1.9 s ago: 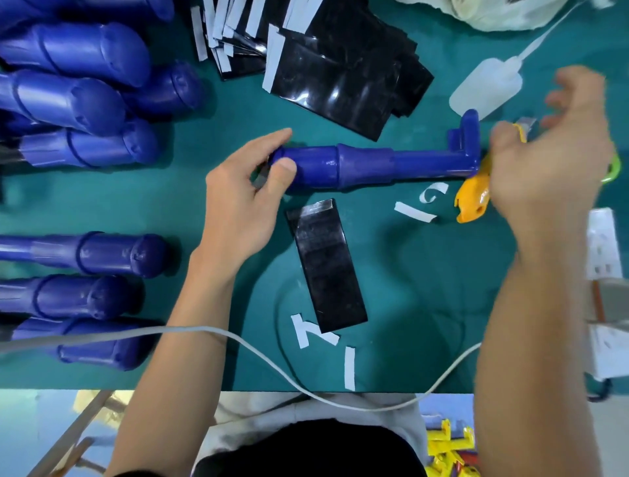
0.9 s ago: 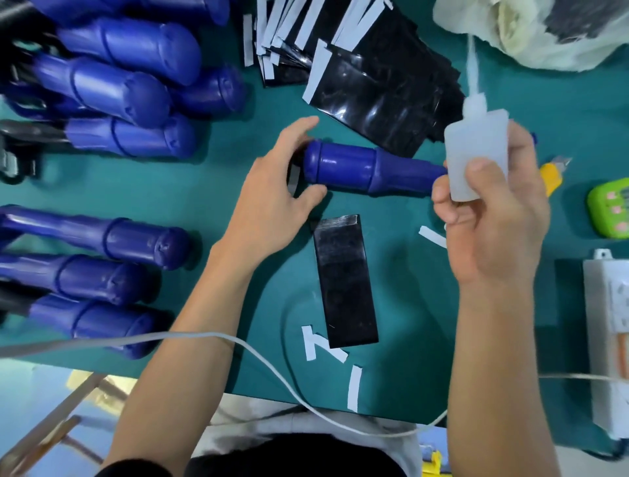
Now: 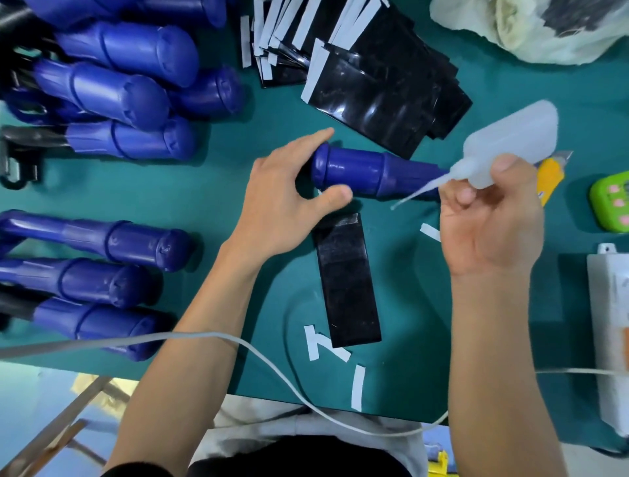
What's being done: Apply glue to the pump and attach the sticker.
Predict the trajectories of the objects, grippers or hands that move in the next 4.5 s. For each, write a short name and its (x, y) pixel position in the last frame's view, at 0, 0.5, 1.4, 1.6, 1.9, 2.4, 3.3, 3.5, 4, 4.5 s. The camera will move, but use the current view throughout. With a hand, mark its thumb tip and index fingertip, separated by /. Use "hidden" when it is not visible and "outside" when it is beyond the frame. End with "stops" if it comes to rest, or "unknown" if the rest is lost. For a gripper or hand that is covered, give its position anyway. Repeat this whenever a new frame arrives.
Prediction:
blue plastic pump: (413, 179) (416, 184) (399, 193) (387, 193) (381, 192) (378, 194) (377, 194) (376, 194) (378, 193) (382, 195)
translucent glue bottle: (509, 143) (514, 146) (486, 159) (462, 168) (453, 174) (444, 174) (443, 176) (442, 176) (447, 176) (454, 177)
left hand: (346, 188)/(334, 138) (336, 206)/(343, 158) (350, 217)/(335, 171) (349, 217)/(333, 168) (346, 213)/(335, 171) stops
right hand: (483, 162)/(492, 163) (474, 149)/(466, 147) (432, 152)/(428, 159) (411, 160)/(407, 167) (402, 168)/(397, 176) (394, 166)/(389, 177) (393, 167)/(388, 175) (395, 170)/(386, 177) (401, 169)/(393, 180) (408, 169)/(402, 181)

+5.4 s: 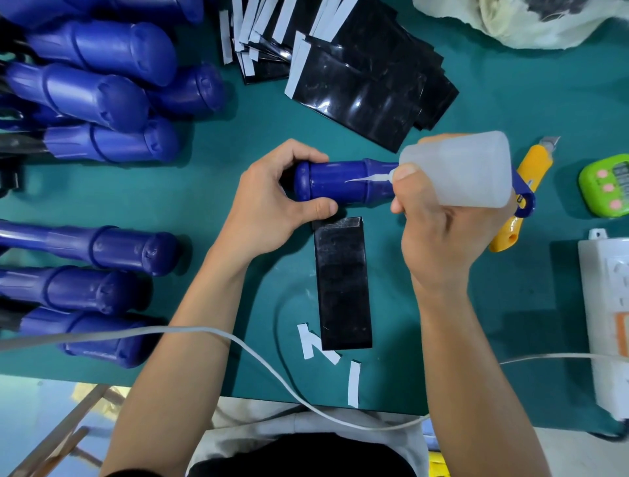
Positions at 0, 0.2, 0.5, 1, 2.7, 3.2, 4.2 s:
blue plastic pump: (383, 187) (386, 187) (391, 186) (399, 184) (411, 177) stops
translucent glue bottle: (456, 169) (460, 169) (465, 168) (479, 168) (510, 75) stops
black ProTaper sticker: (343, 283) (343, 283) (343, 283) (343, 283) (343, 283) (346, 252) (331, 250)
right hand: (409, 157)/(406, 172) (413, 156)/(412, 172) (419, 153)/(419, 169) (430, 154)/(430, 167) unknown

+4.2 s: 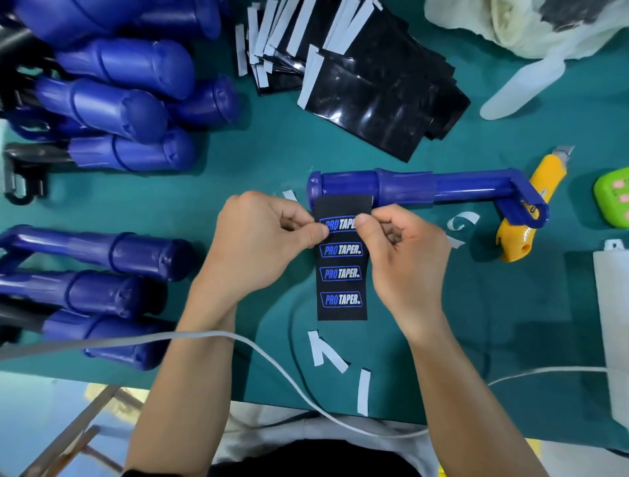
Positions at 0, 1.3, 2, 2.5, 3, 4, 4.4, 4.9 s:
blue plastic pump: (423, 188) (423, 188) (423, 188) (423, 188) (423, 187) (398, 189) stops
left hand: (329, 226)/(326, 221) (336, 220)/(329, 218) (334, 218)/(327, 215) (330, 204)/(311, 176) (330, 197)/(325, 166) (315, 182)/(326, 174) (327, 199)/(335, 174) (343, 184)/(343, 175)
right hand: (362, 211)/(361, 230) (370, 207)/(370, 226) (372, 208)/(371, 226) (371, 205)/(372, 230) (373, 207)/(381, 234) (380, 187)/(384, 170) (389, 185)/(383, 170) (369, 184)/(380, 174)

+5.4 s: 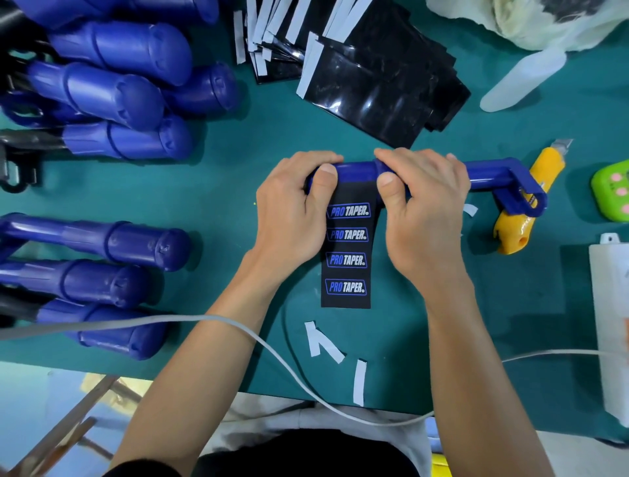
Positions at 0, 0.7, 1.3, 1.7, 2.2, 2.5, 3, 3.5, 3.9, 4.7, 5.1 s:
blue plastic pump: (401, 181) (416, 159) (409, 172) (411, 182) (401, 173) (397, 179) (404, 180) (402, 182) (398, 183) (399, 179) (405, 174)
black ProTaper sticker: (348, 245) (336, 190) (332, 186) (333, 192) (333, 175) (336, 190) (343, 188) (337, 188) (336, 188) (339, 184) (344, 174)
left hand: (322, 163)/(337, 161) (337, 188)/(316, 136) (336, 189)/(286, 108) (336, 197)/(302, 120) (319, 188)/(301, 109) (301, 189)/(315, 136) (305, 183)/(318, 137) (307, 183)/(318, 141) (308, 174)/(321, 137) (321, 166)/(327, 128) (334, 175)/(316, 109)
right hand: (390, 174)/(383, 156) (426, 186)/(408, 154) (408, 203)/(402, 170) (405, 216)/(394, 180) (404, 198)/(393, 159) (413, 199)/(394, 164) (415, 203)/(399, 163) (411, 204)/(395, 164) (408, 203)/(392, 166) (410, 199)/(395, 165) (410, 198)/(401, 163)

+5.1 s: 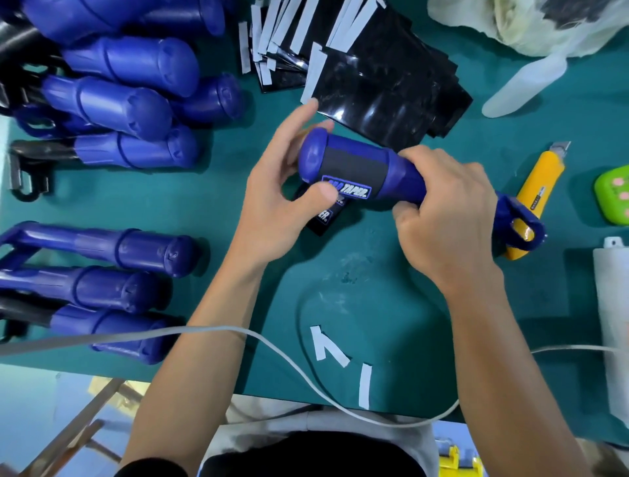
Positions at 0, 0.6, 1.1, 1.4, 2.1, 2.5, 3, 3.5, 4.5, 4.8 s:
blue plastic pump: (408, 181) (411, 202) (380, 252) (368, 257) (377, 201) (330, 217) (343, 204) (343, 207) (343, 212) (346, 212)
black ProTaper sticker: (348, 182) (349, 175) (337, 182) (333, 180) (407, 138) (395, 186) (381, 192) (382, 193) (392, 199) (391, 200)
left hand: (338, 183)/(320, 119) (327, 185)/(324, 173) (331, 165)/(320, 174) (322, 154)/(355, 151) (380, 223)/(356, 151) (294, 234)/(337, 181) (367, 228)/(362, 169) (368, 210)/(362, 175) (365, 203)/(364, 186) (374, 211)/(366, 186)
right hand: (413, 205)/(403, 170) (389, 228)/(395, 198) (372, 227)/(358, 263) (380, 210)/(346, 279) (402, 158)/(397, 141) (402, 209)/(447, 129) (395, 203)/(403, 204) (397, 200)/(403, 202) (426, 216)/(424, 200) (415, 215)/(416, 214)

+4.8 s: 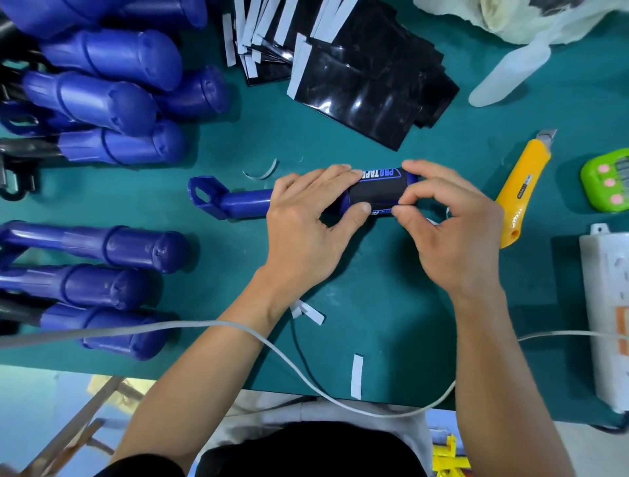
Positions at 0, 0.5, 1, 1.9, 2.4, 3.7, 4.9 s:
left hand: (362, 202)/(354, 178) (365, 203)/(353, 177) (360, 207)/(356, 185) (376, 216)/(363, 168) (373, 205)/(362, 169) (372, 206)/(360, 170) (361, 204)/(362, 172)
right hand: (403, 205)/(404, 205) (402, 198)/(402, 198) (395, 209)/(403, 163) (401, 204)/(397, 166) (404, 230)/(391, 167) (394, 204)/(399, 211) (397, 204)/(410, 192)

